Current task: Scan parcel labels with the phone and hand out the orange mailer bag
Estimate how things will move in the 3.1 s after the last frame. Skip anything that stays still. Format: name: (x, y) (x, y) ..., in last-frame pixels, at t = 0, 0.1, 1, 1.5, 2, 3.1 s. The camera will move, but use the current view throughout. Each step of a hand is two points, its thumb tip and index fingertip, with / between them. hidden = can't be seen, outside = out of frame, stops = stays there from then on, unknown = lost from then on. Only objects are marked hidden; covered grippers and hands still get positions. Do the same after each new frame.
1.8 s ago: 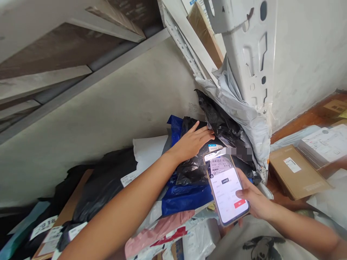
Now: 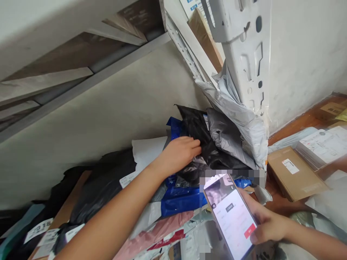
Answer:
smartphone: (232, 215) (236, 216) (227, 174) (223, 165) (223, 165) (227, 208)
black mailer bag with white label: (200, 134) (196, 136) (223, 116) (222, 118) (223, 115) (221, 130)
thin silver-gray mailer bag: (198, 163) (199, 170) (198, 150) stops
left hand: (192, 152)/(193, 156) (191, 164)/(195, 164) (217, 128)/(220, 131) (219, 128)/(224, 131) (220, 128)/(224, 131) (216, 137)/(216, 128)
right hand: (254, 252)/(222, 193) (261, 258)/(225, 194) (232, 180)/(225, 159) (226, 166)/(225, 150) (226, 166)/(222, 150) (258, 243)/(219, 182)

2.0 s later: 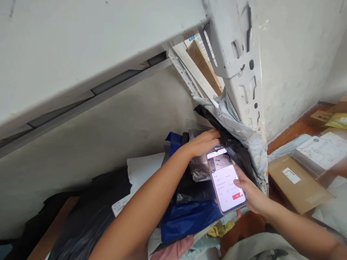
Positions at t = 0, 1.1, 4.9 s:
smartphone: (226, 180) (234, 228) (208, 196)
black mailer bag with white label: (223, 130) (223, 145) (204, 134)
left hand: (220, 142)/(224, 144) (217, 150)/(216, 141) unknown
right hand: (230, 181)/(224, 164) outside/(223, 199) (218, 223)/(203, 175)

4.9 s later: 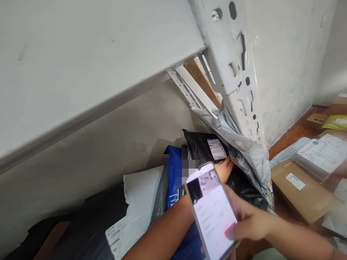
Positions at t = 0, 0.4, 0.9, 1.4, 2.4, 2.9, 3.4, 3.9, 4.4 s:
smartphone: (213, 212) (208, 220) (207, 224) (220, 224) (247, 204) (245, 204) (244, 209) (242, 223) outside
gray mailer bag: hidden (240, 164) (240, 162) (232, 168) (210, 162) (210, 162) (211, 160) (224, 161) (224, 161)
right hand: (226, 244)/(205, 189) (224, 253)/(198, 206) (218, 234)/(192, 213) (241, 250)/(210, 214) (254, 216)/(249, 179) (252, 215)/(247, 177) (259, 253)/(241, 182) outside/(236, 196) outside/(218, 248)

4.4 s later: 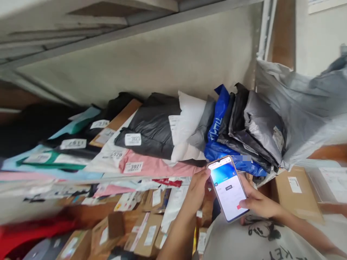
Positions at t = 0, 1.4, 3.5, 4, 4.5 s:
smartphone: (229, 188) (197, 207) (211, 208) (200, 201) (199, 202)
left hand: (211, 168)/(216, 180) (189, 224)/(194, 196) unknown
right hand: (237, 207)/(227, 171) (204, 207)/(195, 201) (210, 194)/(208, 202) (202, 189)/(198, 193) (199, 191)/(198, 194)

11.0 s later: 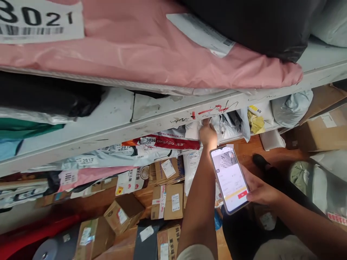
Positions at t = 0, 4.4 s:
smartphone: (230, 178) (219, 132)
right hand: (247, 202)/(226, 164) (229, 129)/(222, 128)

